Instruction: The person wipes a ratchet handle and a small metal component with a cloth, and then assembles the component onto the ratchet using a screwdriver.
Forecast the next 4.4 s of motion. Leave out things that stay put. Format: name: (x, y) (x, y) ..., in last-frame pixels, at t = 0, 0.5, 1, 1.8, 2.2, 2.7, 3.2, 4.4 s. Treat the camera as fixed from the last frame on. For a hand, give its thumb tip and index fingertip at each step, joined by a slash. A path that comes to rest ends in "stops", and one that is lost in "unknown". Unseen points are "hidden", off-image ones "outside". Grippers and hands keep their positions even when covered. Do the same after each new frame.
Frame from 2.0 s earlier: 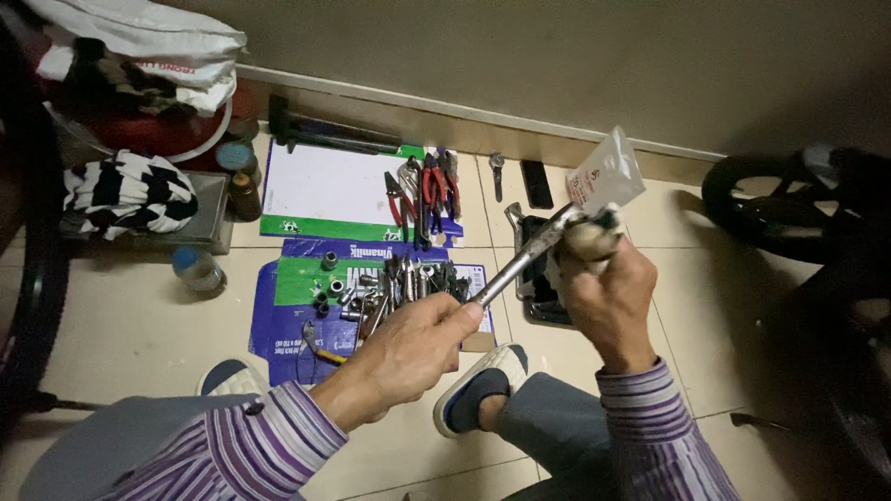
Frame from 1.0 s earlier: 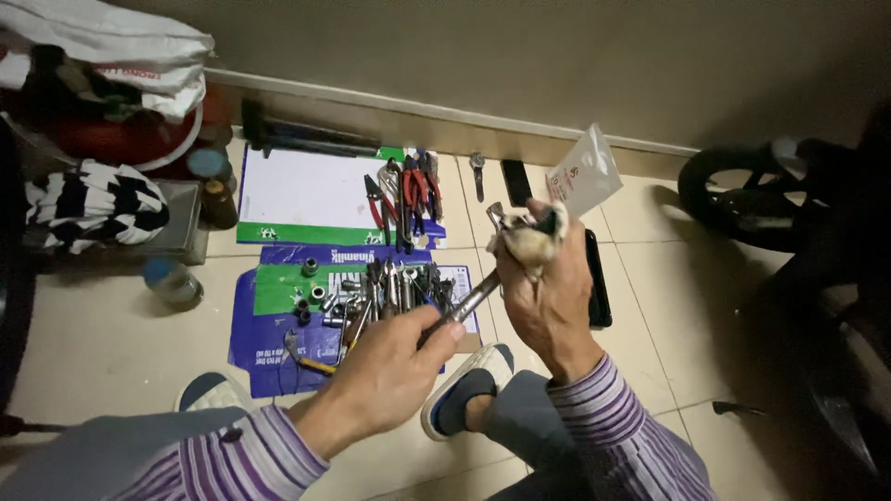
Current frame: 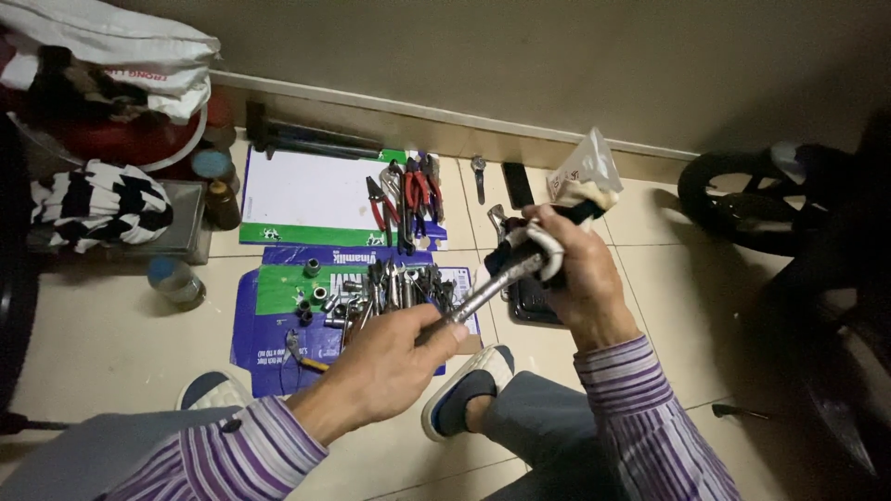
steel ratchet wrench: (477, 299) (478, 289) (492, 300) (493, 290) (496, 309) (480, 285) (466, 291) (264, 322)
small black and white cloth: (550, 237) (585, 242) (612, 213) (614, 223) (606, 248) (579, 216) (556, 232) (437, 354)
left hand: (464, 328)/(436, 359) (455, 312)/(451, 335) (471, 308)/(477, 354) (466, 304)/(472, 349) (469, 318)/(470, 365) (475, 320)/(458, 333) (450, 336)/(450, 321) (274, 260)/(282, 250)
right hand: (540, 208)/(525, 210) (606, 198)/(562, 197) (584, 195)/(582, 183) (654, 187)/(588, 193) (648, 202)/(575, 214) (536, 208)/(541, 208) (528, 245)/(535, 224) (433, 344)/(442, 339)

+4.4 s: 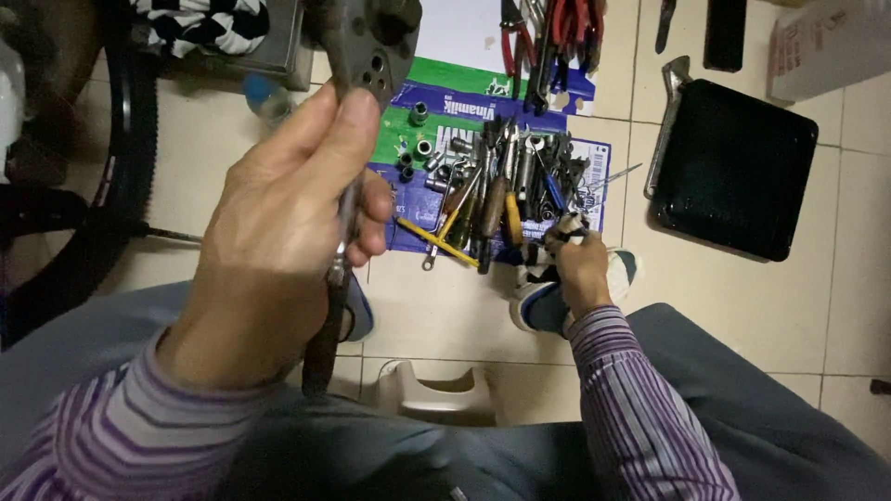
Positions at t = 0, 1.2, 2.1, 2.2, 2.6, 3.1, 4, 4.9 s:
steel ratchet wrench: (348, 202) (273, 131) (322, 107) (334, 120) (415, 176) (429, 189) (490, 212) (493, 235)
small black and white cloth: (548, 250) hidden hidden hidden (528, 283) stops
large steel socket: (423, 149) (414, 139) (412, 110) (414, 99) (464, 134) (501, 154) (512, 210) hidden
left hand: (364, 104)/(382, 86) (270, 107)/(315, 105) (312, 92)/(355, 126) (325, 94)/(380, 120) (418, 169)/(446, 170) (447, 211)/(429, 108) (491, 246)/(506, 165) (511, 243)/(511, 256)
right hand: (550, 240)/(561, 236) (421, 160)/(421, 136) (446, 114)/(426, 98) (455, 107)/(429, 89) (499, 160)/(496, 82) (516, 190)/(532, 114) (563, 135)/(523, 97) (531, 141)/(506, 173)

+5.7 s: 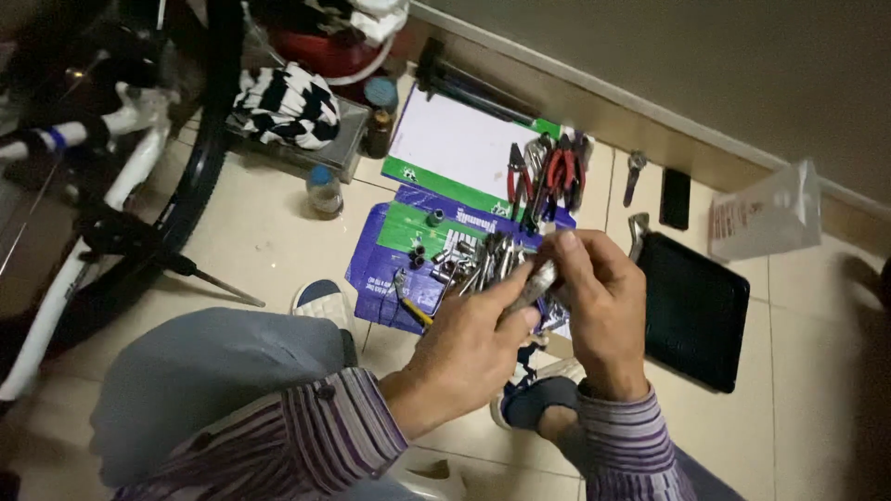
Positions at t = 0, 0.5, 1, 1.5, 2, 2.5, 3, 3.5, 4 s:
steel ratchet wrench: (526, 296) (540, 303) (526, 297) (532, 299) (540, 299) (521, 334) (545, 346) (555, 429) (556, 367)
large steel socket: (561, 294) (584, 306) (567, 309) (562, 315) (567, 300) (576, 338) (585, 380) hidden hidden
left hand: (529, 314)/(535, 274) (542, 326)/(545, 265) (591, 346)/(516, 242) (615, 374)/(553, 255) (594, 317)/(563, 249) (550, 255)/(551, 246) (596, 338)/(568, 343) (599, 422)/(562, 414) (600, 415)/(602, 376)
right hand: (565, 238)/(542, 253) (627, 261)/(558, 254) (593, 251)/(530, 273) (575, 253)/(530, 283) (599, 246)/(550, 265) (556, 281)/(541, 275) (557, 393)/(565, 384) (561, 430)/(561, 446) (551, 434)/(560, 420)

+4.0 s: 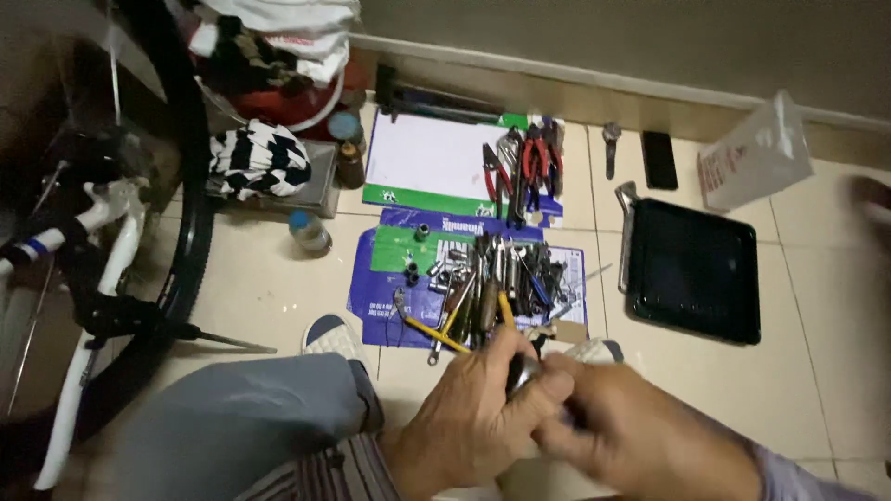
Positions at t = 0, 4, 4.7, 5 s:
steel ratchet wrench: (519, 376) outside (515, 469) (504, 460)
large steel socket: hidden outside (555, 360) (555, 362)
left hand: (565, 416)/(566, 377) (478, 459)/(526, 479) (517, 395)/(543, 445) (506, 384)/(533, 426)
right hand: (537, 440)/(549, 424) outside (601, 431)/(592, 345) (563, 419)/(563, 330)

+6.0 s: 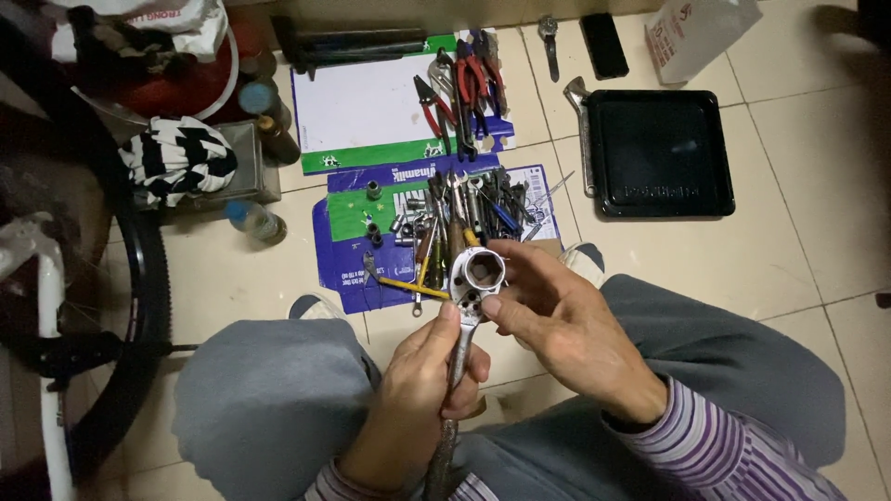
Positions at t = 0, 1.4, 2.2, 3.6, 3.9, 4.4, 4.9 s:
steel ratchet wrench: (457, 370) (460, 309) (459, 305) (393, 394) (388, 390) (391, 394) (395, 397)
large steel socket: (483, 269) (499, 285) (497, 281) (393, 352) (390, 354) (398, 361) (401, 367)
left hand: (449, 302)/(483, 366) (461, 321)/(475, 297) (459, 319)/(475, 296) (369, 359)/(389, 368) (377, 386)/(378, 354) (395, 355)/(410, 351) (393, 364)/(407, 352)
right hand: (486, 306)/(481, 248) (500, 297)/(504, 287) (496, 309)/(510, 279) (426, 298)/(425, 308) (441, 302)/(446, 306) (470, 288)/(474, 289) (460, 284)/(462, 290)

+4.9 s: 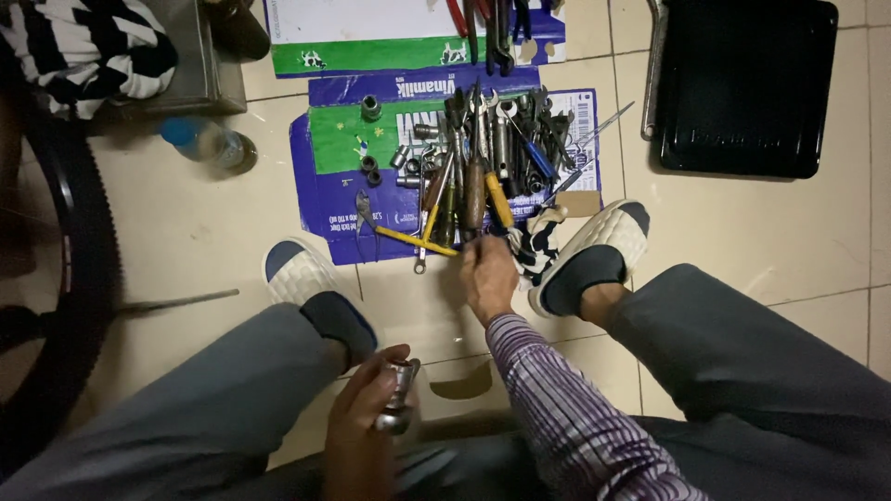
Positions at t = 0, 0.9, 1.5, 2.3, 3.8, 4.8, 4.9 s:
steel ratchet wrench: (393, 417) (406, 361) (426, 349) (441, 360) (444, 364) (445, 355) (454, 356)
large steel socket: (401, 377) (408, 331) (442, 324) (456, 336) (458, 341) (442, 299) (440, 285)
yellow-handled screwdriver: (491, 180) (500, 235) (493, 402) (496, 401) (489, 398) (498, 382) (495, 392)
left hand: (392, 377)/(409, 355) (387, 311)/(413, 306) (425, 305)/(458, 306) (456, 320)/(464, 321) (457, 327)/(464, 328) (406, 279)/(433, 282) (405, 270)/(436, 276)
right hand: (474, 247)/(476, 253) (500, 278)/(500, 253) (514, 426)/(504, 403) (506, 414)/(506, 420) (484, 404)/(489, 407) (487, 386)/(494, 404) (486, 399)/(486, 406)

